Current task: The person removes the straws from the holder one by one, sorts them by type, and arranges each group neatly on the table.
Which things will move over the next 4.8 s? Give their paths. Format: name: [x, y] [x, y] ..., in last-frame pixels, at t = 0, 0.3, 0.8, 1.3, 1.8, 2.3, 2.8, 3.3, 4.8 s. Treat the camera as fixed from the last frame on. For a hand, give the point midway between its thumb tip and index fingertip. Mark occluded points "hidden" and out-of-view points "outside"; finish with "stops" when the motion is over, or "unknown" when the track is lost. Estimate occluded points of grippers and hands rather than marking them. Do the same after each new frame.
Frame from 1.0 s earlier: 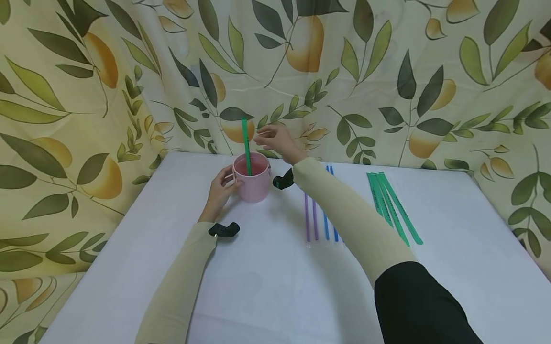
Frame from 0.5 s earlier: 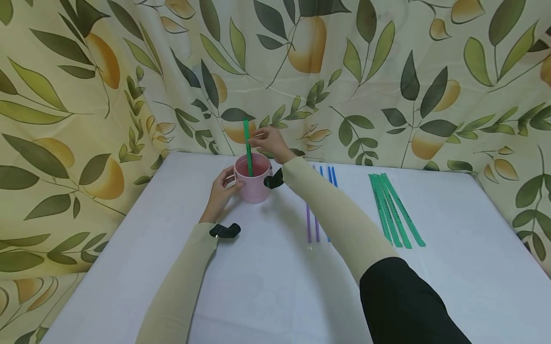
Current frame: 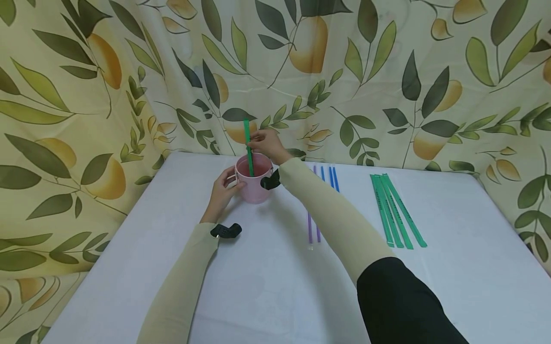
green wrapped straw: [250, 150] [251, 147] [252, 138] [256, 129] [280, 120] [312, 136] [360, 157] [403, 178] [422, 209]
right hand: [258, 141] [259, 139] [261, 126] [264, 112] [291, 102] [323, 117] [371, 136] [415, 155] [423, 186]

